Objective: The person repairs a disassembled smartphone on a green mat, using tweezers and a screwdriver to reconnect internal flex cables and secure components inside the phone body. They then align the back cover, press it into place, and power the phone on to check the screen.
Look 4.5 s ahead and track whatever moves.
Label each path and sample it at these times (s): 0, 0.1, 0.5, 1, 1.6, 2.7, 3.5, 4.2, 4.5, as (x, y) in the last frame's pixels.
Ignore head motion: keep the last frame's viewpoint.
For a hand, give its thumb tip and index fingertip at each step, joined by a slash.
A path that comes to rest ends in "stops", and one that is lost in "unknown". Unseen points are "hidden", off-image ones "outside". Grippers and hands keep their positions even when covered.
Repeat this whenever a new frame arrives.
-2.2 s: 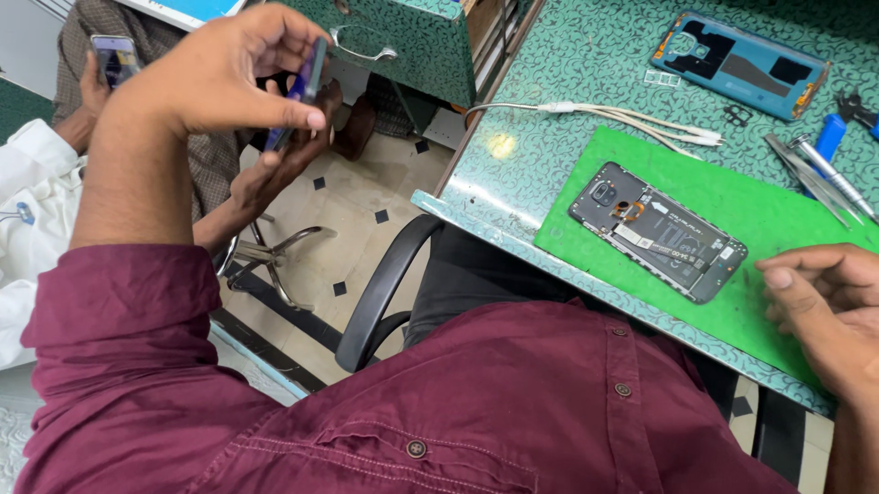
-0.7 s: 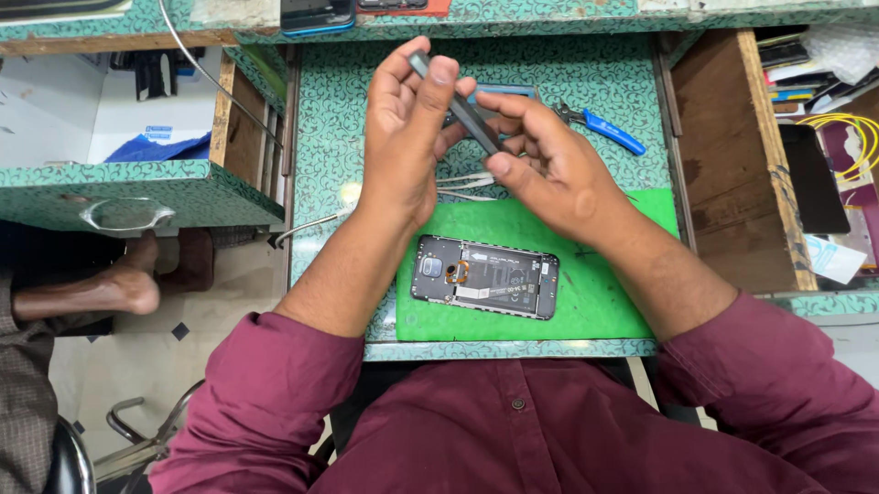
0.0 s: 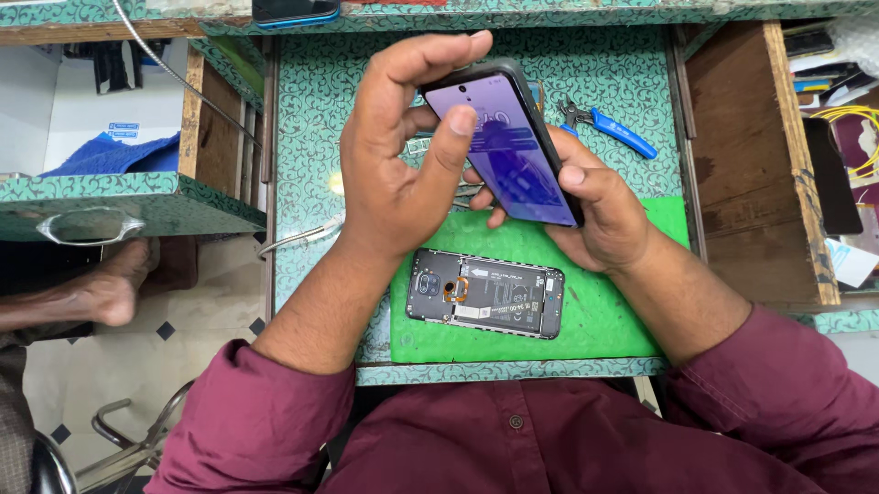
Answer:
smartphone with purple lock screen: (504, 144) (506, 147) (510, 152) (512, 154) (518, 162) (515, 163) (506, 159) (515, 153) (519, 156)
left hand: (464, 112)/(451, 51) (473, 117)/(459, 59) (481, 124)/(465, 91) (470, 120)/(464, 107) (455, 114)/(462, 117) (443, 116)/(451, 120) (432, 99)/(443, 106) (433, 101)/(443, 103) (453, 113)/(457, 112)
right hand: (568, 169)/(489, 133) (571, 172)/(491, 137) (572, 177)/(502, 141) (570, 182)/(504, 146) (562, 187)/(504, 159) (560, 189)/(503, 155) (557, 179)/(497, 156) (566, 177)/(500, 151) (583, 186)/(504, 159)

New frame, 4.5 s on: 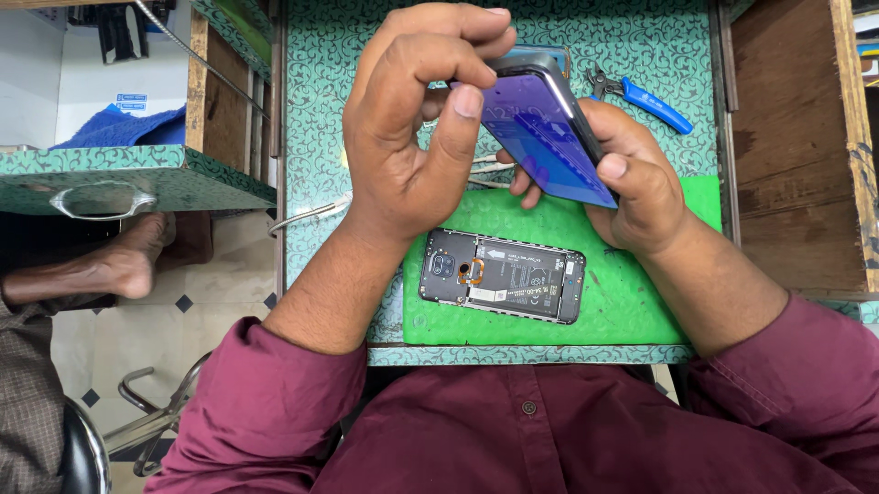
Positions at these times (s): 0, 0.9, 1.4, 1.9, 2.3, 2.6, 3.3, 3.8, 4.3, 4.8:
smartphone with purple lock screen: (543, 130) (550, 144) (549, 151) (534, 141) (527, 136) (527, 133) (541, 128) stops
left hand: (472, 82)/(477, 80) (484, 116)/(494, 109) (492, 119)/(499, 116) (479, 96)/(489, 96) (474, 90)/(473, 94) (467, 81)/(469, 78) (477, 87)/(481, 69) (473, 87)/(478, 80) (473, 88)/(481, 72) (482, 97)/(495, 53)
right hand: (611, 163)/(524, 133) (610, 182)/(542, 145) (603, 180)/(535, 141) (586, 151)/(513, 122) (563, 145)/(510, 120) (562, 136)/(507, 120) (583, 115)/(513, 132) (578, 122)/(512, 137) (580, 121)/(510, 135) (597, 115)/(509, 136)

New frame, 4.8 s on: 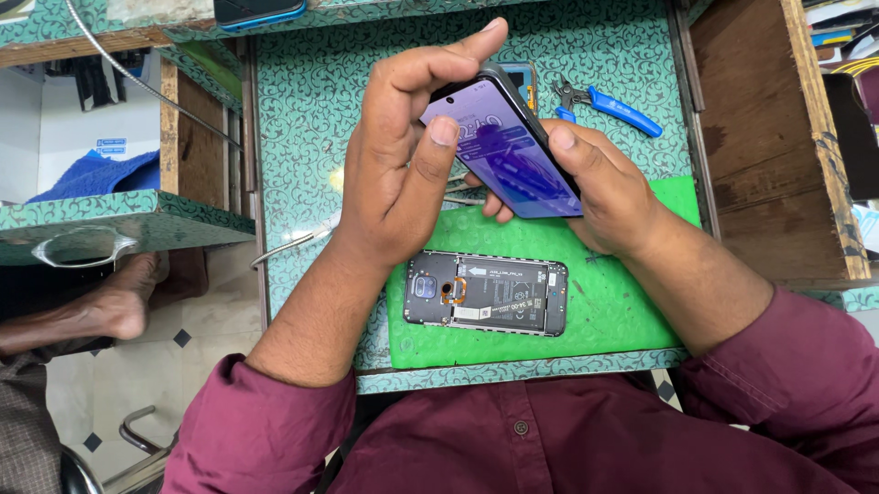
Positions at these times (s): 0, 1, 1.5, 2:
left hand: (445, 121)/(455, 76) (445, 116)/(451, 95) (439, 111)/(453, 75) (430, 106)/(454, 74)

